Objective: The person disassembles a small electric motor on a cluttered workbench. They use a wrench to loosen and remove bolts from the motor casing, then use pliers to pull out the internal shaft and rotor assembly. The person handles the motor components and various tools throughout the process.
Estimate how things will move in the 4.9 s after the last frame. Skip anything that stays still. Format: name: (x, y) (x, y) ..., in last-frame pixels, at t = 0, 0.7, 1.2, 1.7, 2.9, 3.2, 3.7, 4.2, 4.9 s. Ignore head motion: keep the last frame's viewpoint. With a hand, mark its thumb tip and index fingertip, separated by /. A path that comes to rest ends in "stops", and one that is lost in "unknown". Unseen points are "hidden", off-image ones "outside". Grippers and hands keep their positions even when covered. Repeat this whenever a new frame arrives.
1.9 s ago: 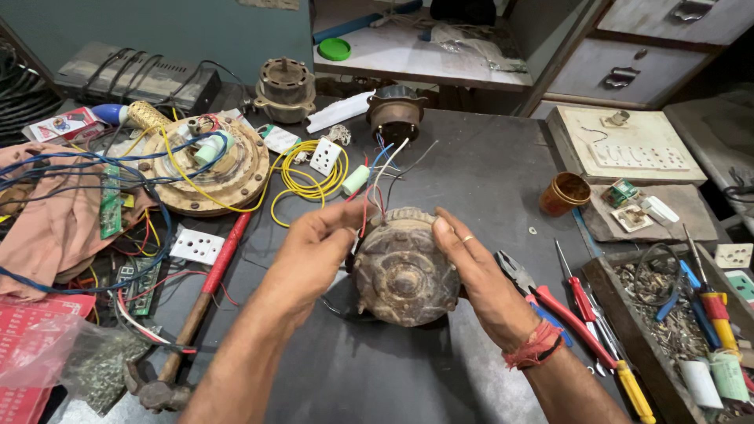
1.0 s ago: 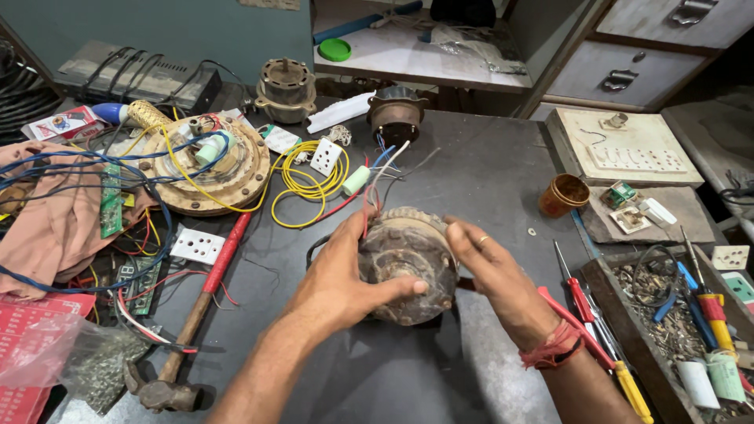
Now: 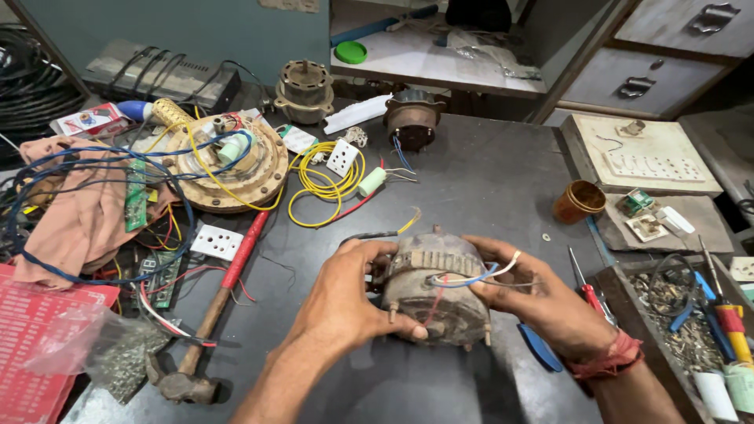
grey metal electric motor with colored wire leads: (434, 291) (449, 267) (440, 268) (436, 253) (426, 249) (428, 246) (429, 244) (436, 246) (428, 248)
small silver open-ended wrench: hidden hidden hidden hidden (534, 337) (457, 331) (450, 328) (446, 325) (500, 326)
left hand: (421, 335)/(394, 242) (437, 316)/(402, 251) (439, 330)/(402, 230) (439, 312)/(422, 199) (445, 307)/(413, 198) (437, 301)/(411, 207) (433, 299)/(411, 210) (438, 307)/(415, 210) (473, 238)/(419, 193)
right hand: (479, 290)/(465, 249) (496, 227)/(480, 210) (489, 242)/(479, 240) (496, 236)/(465, 232) (544, 337)/(534, 332) (458, 314)/(449, 326) (447, 310)/(438, 319) (444, 314)/(426, 318) (500, 317)/(478, 323)

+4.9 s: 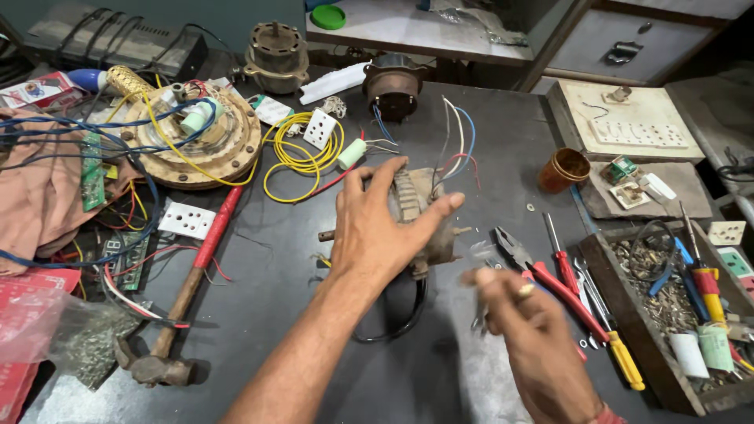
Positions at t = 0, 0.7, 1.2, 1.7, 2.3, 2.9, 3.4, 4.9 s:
grey metal electric motor with colored wire leads: (409, 218) (415, 209) (422, 214) (422, 213) (430, 216) (422, 218) (433, 226) (428, 227)
small silver open-ended wrench: (483, 294) (466, 289) (463, 291) (464, 281) (480, 277) (482, 281) (500, 247) (451, 283)
left hand: (456, 206)/(399, 160) (438, 202)/(369, 156) (446, 211)/(391, 159) (450, 207)/(388, 168) (477, 203)/(414, 156) (472, 199)/(415, 163) (492, 224)/(461, 180) (478, 208)/(428, 170)
right hand: (483, 285)/(461, 293) (466, 285)/(455, 282) (462, 278)/(458, 281) (466, 268)/(464, 275) (476, 259)/(467, 275) (471, 254)/(462, 273) (487, 257)/(489, 265) (452, 272)/(430, 285)

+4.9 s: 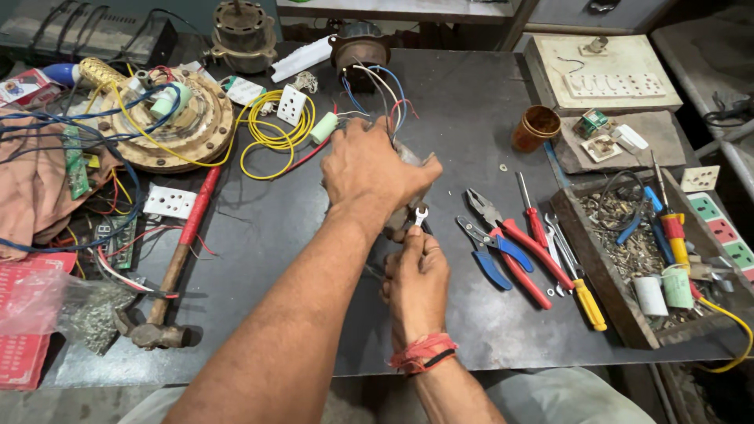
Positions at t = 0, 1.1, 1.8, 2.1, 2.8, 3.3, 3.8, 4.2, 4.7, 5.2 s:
small silver open-ended wrench: (413, 238) (426, 241) (429, 238) (445, 232) (448, 212) (464, 191) (417, 252) (408, 249) (398, 245) (421, 246)
right hand: (413, 227)/(395, 241) (423, 232)/(405, 248) (424, 228)/(408, 250) (434, 224)/(436, 255) (433, 212)/(448, 231) (459, 188)/(476, 220) (415, 249)/(403, 256) (409, 240)/(404, 250) (406, 234)/(392, 239) (420, 230)/(402, 238)

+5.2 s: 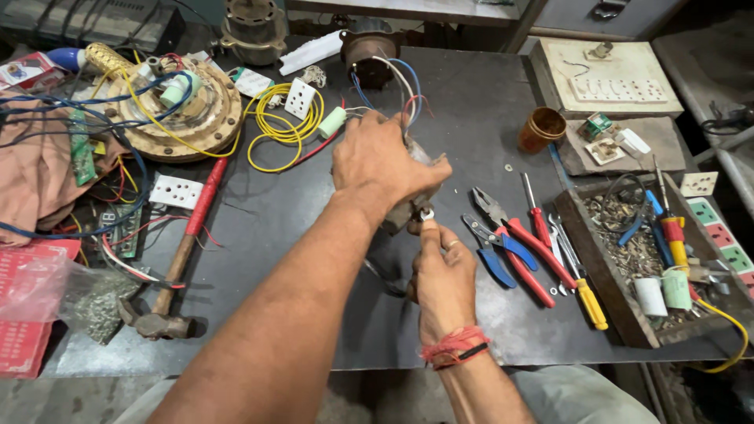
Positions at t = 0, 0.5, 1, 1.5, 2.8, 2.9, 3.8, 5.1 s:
small silver open-ended wrench: (429, 239) (453, 222) (458, 213) (460, 230) (423, 255) (421, 253) (428, 248) (457, 269)
left hand: (444, 166)/(402, 130) (450, 176)/(417, 128) (450, 168)/(412, 130) (455, 189)/(422, 138) (447, 178)/(411, 136) (450, 178)/(411, 134) (448, 177)/(412, 138) (453, 178)/(417, 133)
right hand: (428, 223)/(411, 231) (441, 221)/(442, 248) (448, 215)/(455, 233) (447, 224)/(455, 244) (423, 245)/(410, 252) (423, 243)/(410, 250) (427, 234)/(411, 246) (456, 262)/(433, 270)

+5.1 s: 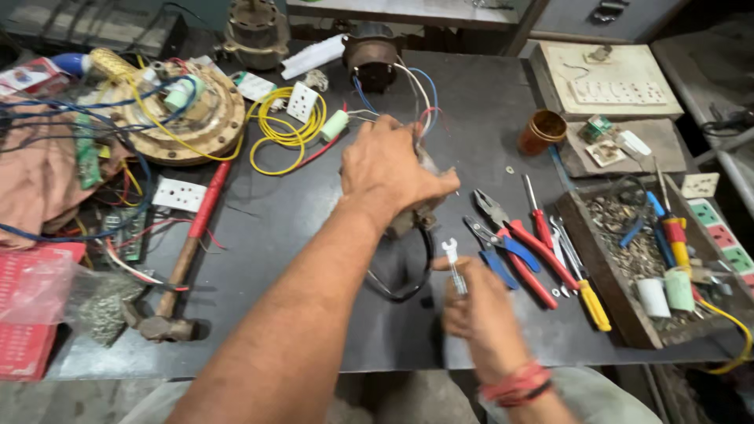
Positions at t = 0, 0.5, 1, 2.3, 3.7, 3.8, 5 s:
small silver open-ended wrench: (456, 269) (415, 255) (406, 247) (471, 209) (393, 243) (394, 241) (452, 207)
left hand: (452, 179)/(416, 135) (449, 179)/(414, 142) (448, 181)/(412, 142) (450, 181)/(412, 151) (446, 179)/(411, 153) (446, 179)/(411, 150) (450, 184)/(410, 142)
right hand: (455, 262)/(433, 270) (419, 243)/(407, 248) (412, 234)/(394, 242) (461, 200)/(468, 227) (399, 227)/(394, 238) (400, 229)/(395, 240) (441, 217)/(465, 222)

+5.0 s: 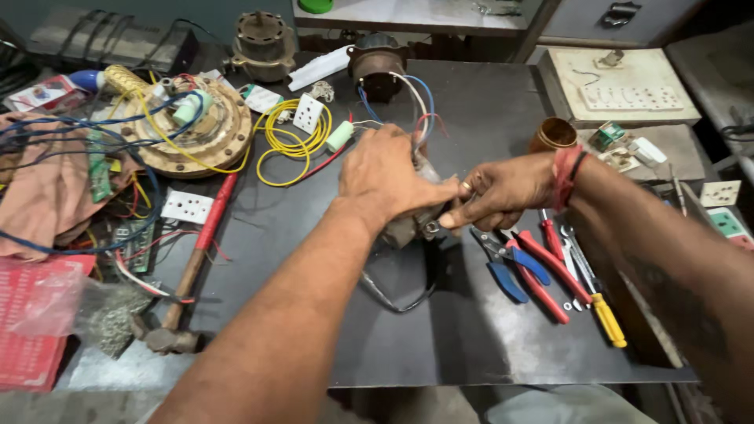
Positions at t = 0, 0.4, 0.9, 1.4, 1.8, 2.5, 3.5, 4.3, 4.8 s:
grey metal electric motor with colored wire leads: (405, 198) (406, 193) (397, 185) (392, 181) (396, 178) (399, 177) (406, 181) (408, 185) (381, 169)
small silver open-ended wrench: (459, 216) (474, 212) (466, 250) (448, 220) (462, 225) (398, 233) (419, 233) (472, 197) (443, 121)
left hand: (457, 192)/(416, 149) (457, 191)/(422, 152) (440, 175)/(403, 146) (429, 150)/(396, 150) (431, 153)/(394, 151) (439, 152)/(398, 146) (452, 162)/(401, 134) (451, 158)/(408, 128) (394, 118)/(366, 132)
right hand: (448, 225)/(473, 230) (461, 217)/(473, 235) (450, 240)/(457, 257) (424, 219)/(416, 215) (467, 220)/(444, 227) (399, 227)/(397, 234) (423, 222)/(417, 239) (455, 199)/(462, 220) (393, 125)/(421, 145)

